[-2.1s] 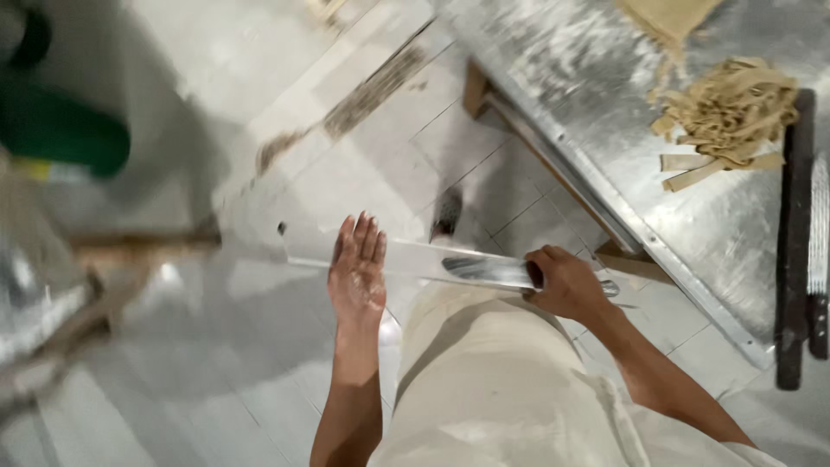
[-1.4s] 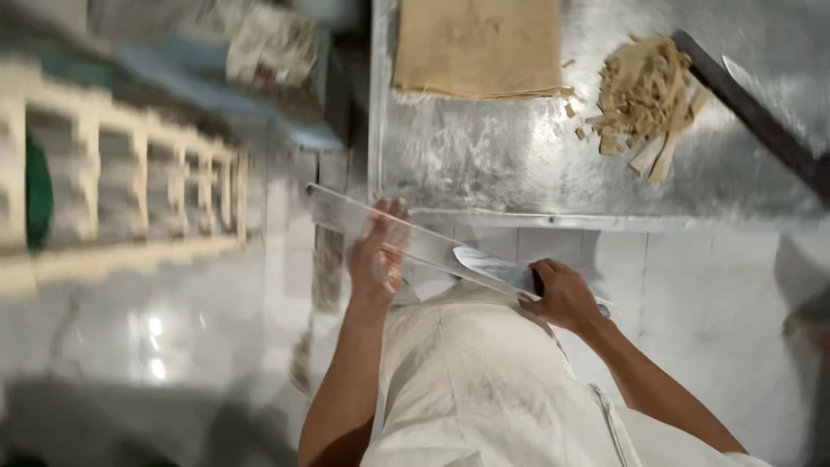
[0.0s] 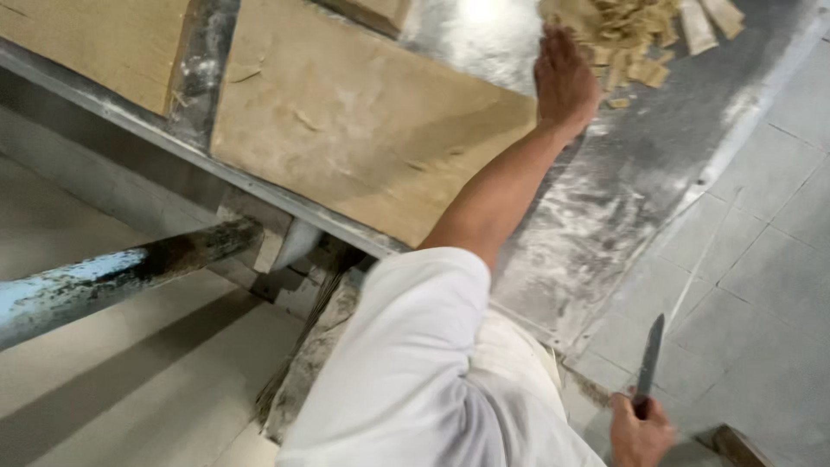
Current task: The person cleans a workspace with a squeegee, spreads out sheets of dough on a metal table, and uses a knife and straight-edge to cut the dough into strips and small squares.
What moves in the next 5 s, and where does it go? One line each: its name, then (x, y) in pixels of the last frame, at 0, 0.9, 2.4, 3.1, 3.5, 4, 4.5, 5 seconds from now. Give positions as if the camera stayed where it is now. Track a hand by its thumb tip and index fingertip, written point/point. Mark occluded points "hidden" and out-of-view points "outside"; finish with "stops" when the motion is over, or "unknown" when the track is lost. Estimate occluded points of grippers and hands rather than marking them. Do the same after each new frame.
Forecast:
steel kitchen knife: (646, 376) (574, 299) (567, 211) (567, 211) (567, 211) (567, 211) (567, 211) (559, 216)
clear plastic straight-edge: (694, 296) (610, 215) (583, 221) stops
left hand: (581, 49)/(560, 18) (428, 206)/(415, 166) (375, 188)/(386, 150) (441, 233)/(454, 216) (486, 248)/(478, 198) (348, 199)/(327, 173) (361, 182)/(349, 152) (407, 224)/(412, 188)
right hand: (620, 397)/(626, 411) (549, 306)/(566, 315) (404, 213)/(437, 181) (440, 228)/(463, 200) (508, 253)/(538, 211) (501, 314)/(535, 302) (538, 263)/(566, 250) (519, 276)/(547, 268)

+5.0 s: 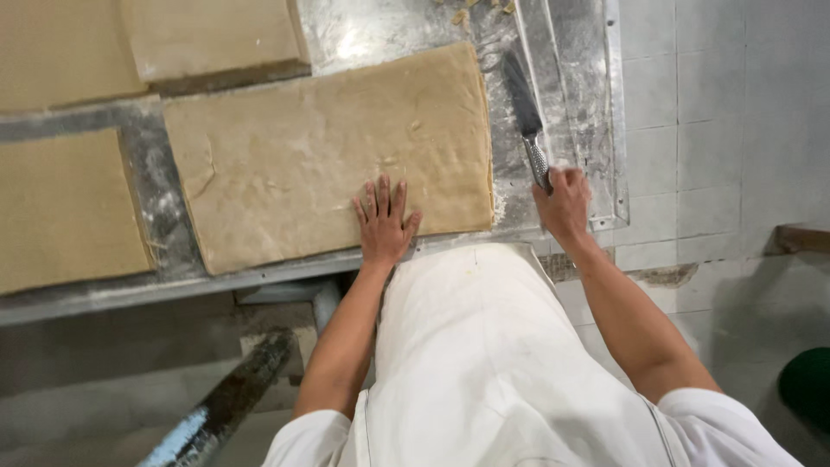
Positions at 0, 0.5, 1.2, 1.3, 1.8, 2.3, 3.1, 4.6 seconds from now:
steel kitchen knife: (528, 123) (523, 127) (519, 203) (529, 205) (551, 229) (578, 303) (563, 231) (479, 185)
left hand: (419, 214)/(402, 181) (418, 212)/(393, 180) (458, 143)/(467, 135) (417, 136)/(423, 128) (434, 171)/(435, 170) (401, 168)/(416, 173) (472, 217)/(472, 202) (452, 189)/(453, 198)
right hand: (535, 190)/(552, 166) (524, 169)/(535, 157) (536, 231)/(550, 218) (549, 239)/(560, 231) (556, 252)/(566, 260) (576, 316)/(582, 319) (549, 262)/(564, 258) (498, 227)/(509, 203)

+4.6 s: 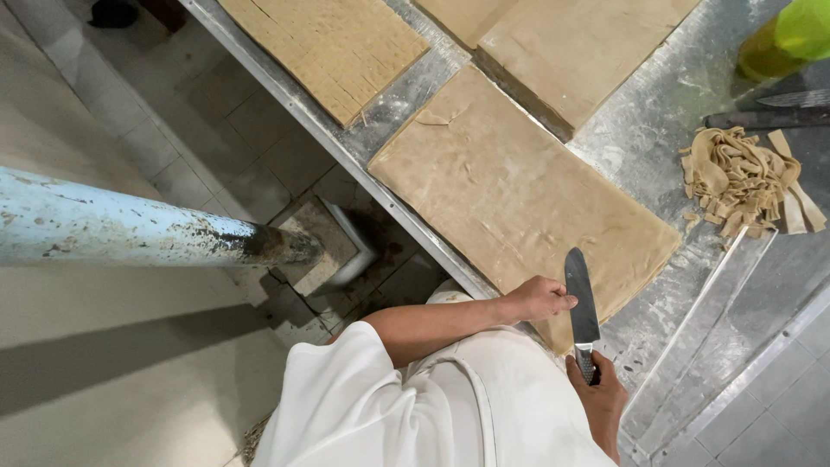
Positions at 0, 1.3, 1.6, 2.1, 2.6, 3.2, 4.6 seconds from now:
steel kitchen knife: (582, 322) (585, 317) (584, 317) (587, 322) (650, 365) (670, 360) (660, 337)
oiled golden dough sheet: hidden hidden hidden hidden hidden (571, 67) (523, 192)
left hand: (576, 303)/(564, 309) (580, 305)/(571, 308) (580, 307)/(571, 309) (584, 313)/(580, 311) (589, 350)/(600, 328) (600, 380)/(610, 358) (491, 217)/(495, 197)
right hand: (571, 362)/(593, 357) (571, 358)/(593, 354) (571, 359)/(592, 352) (574, 363)/(598, 357) (613, 384)/(626, 396) (643, 376)/(677, 384) (587, 300)/(604, 305)

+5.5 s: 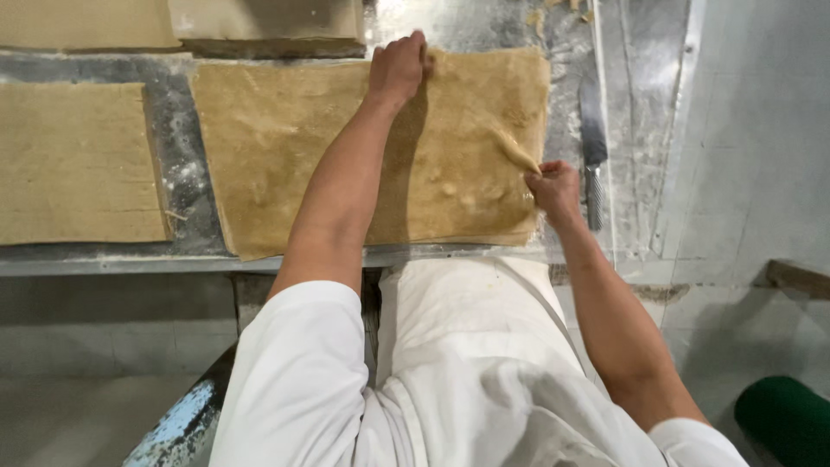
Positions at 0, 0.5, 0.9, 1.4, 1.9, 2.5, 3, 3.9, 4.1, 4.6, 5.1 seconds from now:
clear plastic straight-edge: (620, 130) (620, 130) (620, 130) (620, 130) (620, 130) (620, 130) (620, 130) (620, 130) (620, 130) (618, 125) (631, 100)
left hand: (426, 54)/(419, 51) (356, 85)/(346, 69) (448, 103)/(452, 77) (474, 138)/(476, 84) (464, 248)/(464, 227) (405, 108)/(395, 73) (506, 82)/(503, 47) (464, 233)/(472, 177) (447, 220)/(435, 168) (408, 199)/(398, 180) (571, 221)/(568, 202)
right hand: (526, 172)/(537, 169) (522, 165)/(532, 162) (532, 141)/(549, 131) (519, 192)/(544, 171) (519, 199)/(549, 163) (540, 116)/(549, 90) (536, 125)/(555, 112) (484, 230)/(491, 181) (491, 230)/(510, 191) (610, 233)/(641, 213) (630, 218)/(652, 204)

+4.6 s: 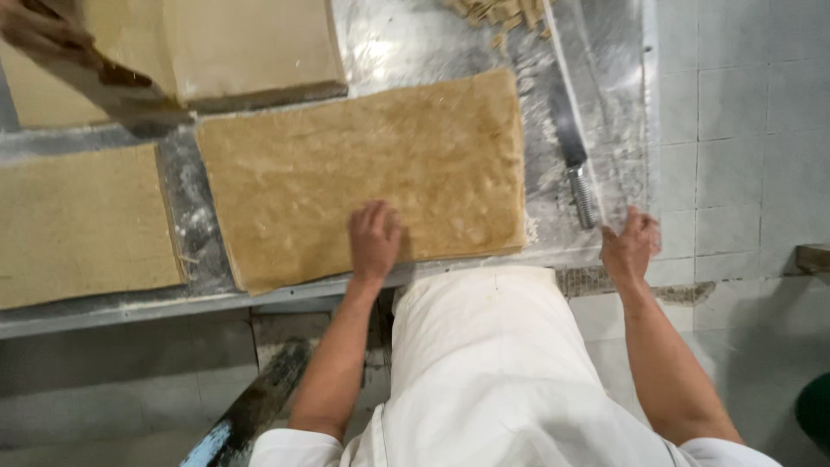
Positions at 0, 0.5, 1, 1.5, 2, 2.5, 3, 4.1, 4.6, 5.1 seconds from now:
steel kitchen knife: (572, 149) (572, 149) (572, 149) (572, 149) (572, 149) (572, 149) (572, 149) (585, 59) (571, 81) (618, 70)
clear plastic straight-edge: (590, 123) (608, 99) (589, 39) outside (645, 13) stops
pale dough strip: hidden outside outside outside outside outside (647, 23) (594, 40) (593, 49) (657, 79)
left hand: (397, 218)/(386, 202) (558, 220)/(553, 202) (526, 226)/(512, 209) (519, 231)/(504, 217) (520, 210)/(509, 196) (505, 228)/(493, 220) (554, 89)/(567, 100) (543, 84)/(530, 80) (542, 83)/(533, 77) (579, 121)/(566, 105)
right hand: (603, 229)/(630, 205) (621, 211)/(641, 195) (643, 102)/(650, 67) (601, 35)/(594, 6) outside outside (582, 113)/(588, 102) (621, 55)/(618, 52) (608, 74)/(609, 71) (640, 86)/(642, 84)

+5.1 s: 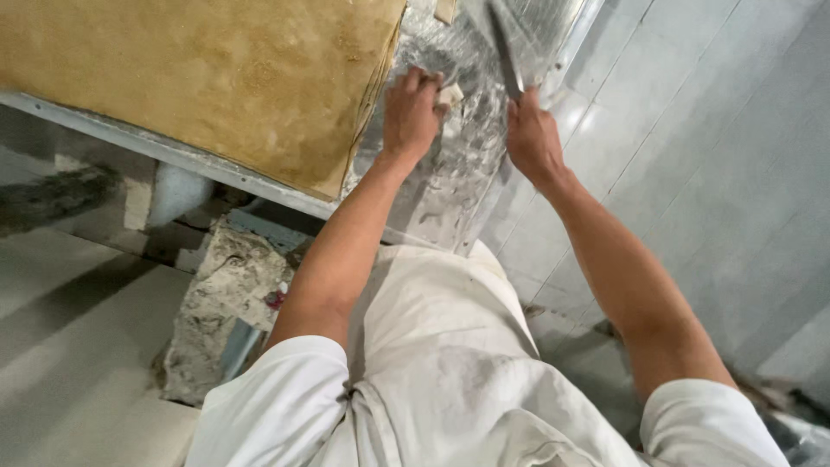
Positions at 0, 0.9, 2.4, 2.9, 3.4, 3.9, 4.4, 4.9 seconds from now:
steel kitchen knife: (510, 75) (453, 173) (439, 165) (447, 173) (427, 160) (427, 159) (425, 157) (459, 184)
pale dough strip: (447, 96) (452, 125) (437, 123) (431, 125) (418, 120) (416, 120) hidden hidden
left hand: (443, 106)/(439, 81) (432, 137)/(437, 135) (422, 132)/(428, 127) (421, 133)/(430, 114) (410, 122)/(416, 115) (409, 124)/(412, 120) (409, 126)/(411, 117) (412, 127)/(414, 106)
right hand: (512, 106)/(518, 105) (442, 191)/(446, 185) (431, 186)/(437, 183) (433, 182)/(443, 183) (418, 180)/(429, 174) (417, 181)/(430, 173) (418, 181)/(430, 168) (448, 200)/(446, 203)

